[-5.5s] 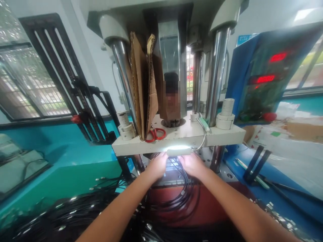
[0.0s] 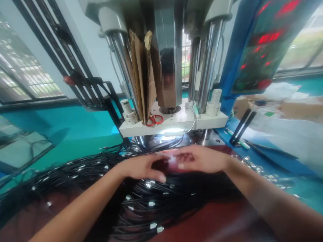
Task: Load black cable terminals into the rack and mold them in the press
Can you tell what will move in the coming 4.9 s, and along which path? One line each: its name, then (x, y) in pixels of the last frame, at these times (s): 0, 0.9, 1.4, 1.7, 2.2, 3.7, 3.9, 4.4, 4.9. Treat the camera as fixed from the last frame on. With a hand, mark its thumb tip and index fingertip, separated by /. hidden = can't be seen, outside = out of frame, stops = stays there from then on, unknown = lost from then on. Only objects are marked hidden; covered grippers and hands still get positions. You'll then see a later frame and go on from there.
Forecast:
bunch of black cables with metal terminals: hidden (169, 169) (169, 167) (168, 165) (169, 164) (172, 169) (172, 169) (168, 166) (179, 186)
left hand: (163, 182)/(172, 159) (163, 171)/(164, 171) (163, 169)/(164, 170) (163, 168)/(163, 170) (162, 165)/(163, 168) (165, 175)/(165, 173) (164, 173)/(164, 173) (164, 170)/(166, 169) (154, 214)/(158, 200)
right hand: (181, 172)/(170, 160) (185, 173)/(184, 176) (178, 169)/(178, 175) (179, 164)/(179, 169) (177, 166)/(178, 171) (182, 180)/(184, 177) (183, 181)/(184, 178) (183, 171)/(182, 167) (223, 165)/(220, 172)

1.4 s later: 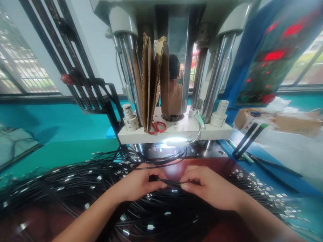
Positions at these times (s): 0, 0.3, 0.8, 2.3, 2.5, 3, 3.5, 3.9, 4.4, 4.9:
bunch of black cables with metal terminals: (173, 183) (172, 179) (172, 178) (176, 185) (175, 185) (172, 182) (188, 210) (226, 219) (227, 200) (210, 190)
left hand: (167, 185)/(167, 186) (166, 184)/(165, 185) (165, 179)/(166, 183) (169, 193)/(168, 190) (167, 189)/(167, 189) (168, 187)/(170, 185) outside/(162, 227) outside unknown
right hand: (184, 186)/(183, 192) (184, 179)/(184, 185) (182, 182)/(183, 187) (188, 199)/(189, 194) (188, 199)/(189, 196) (190, 190)/(188, 183) (236, 186)/(232, 193) (231, 215)/(203, 187) (226, 206)/(209, 182) (213, 180)/(204, 173)

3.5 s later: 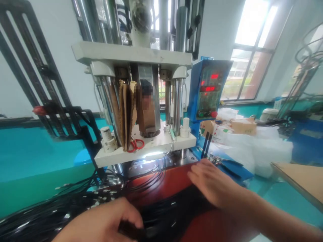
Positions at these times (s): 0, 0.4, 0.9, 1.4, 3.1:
bunch of black cables with metal terminals: (164, 212) (187, 205) (185, 190) (180, 190) (188, 189)
left hand: outside/(143, 236) (195, 219)/(200, 223) unknown
right hand: (198, 181)/(196, 188) (189, 201)/(170, 185) (184, 193)/(175, 181) (178, 179)/(174, 177) (179, 174)/(180, 177)

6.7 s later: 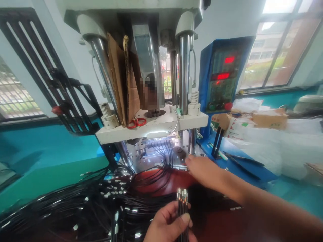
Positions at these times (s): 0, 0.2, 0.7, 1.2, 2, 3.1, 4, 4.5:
bunch of black cables with metal terminals: (183, 208) (184, 210) (187, 217) (189, 220) (190, 217) (191, 215) (191, 213) (182, 208)
long metal terminal rack bar: (189, 160) (196, 173) (205, 198) (197, 198) (193, 194) (199, 198) (195, 197) (201, 199)
left hand: (191, 216)/(189, 209) (195, 219)/(191, 213) (202, 230)/(195, 226) (205, 231)/(200, 235) (211, 222)/outside (206, 214)/(205, 228) (205, 216)/(202, 229) (199, 208)/(194, 213)
right hand: (191, 171)/(187, 169) (205, 183)/(199, 183) (209, 199)/(201, 194) (204, 199)/(194, 194) (204, 203)/(195, 196) (207, 199)/(199, 198) (206, 203)/(198, 199) (209, 201)/(201, 198)

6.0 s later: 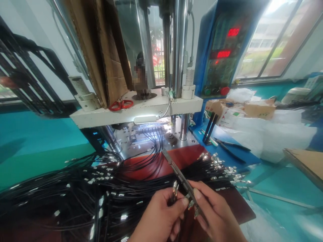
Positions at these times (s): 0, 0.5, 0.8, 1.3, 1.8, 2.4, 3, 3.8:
bunch of black cables with metal terminals: (174, 196) (169, 189) (171, 189) (174, 190) (173, 189) (167, 185) (167, 186) (169, 185)
long metal terminal rack bar: (184, 183) (188, 185) (186, 184) (186, 184) (184, 185) (188, 185) stops
left hand: (189, 196)/(185, 205) (177, 192)/(176, 192) (183, 193)/(178, 197) (186, 192)/(183, 200) (187, 194)/(184, 199) (175, 183)/(173, 187) (178, 190)/(173, 179) (174, 183)/(173, 186)
right hand: (196, 190)/(187, 183) (199, 188)/(193, 182) (198, 187)/(191, 183) (196, 188)/(190, 183) (195, 191)/(186, 185) (201, 190)/(193, 188) (201, 190)/(192, 186) (204, 189)/(197, 185)

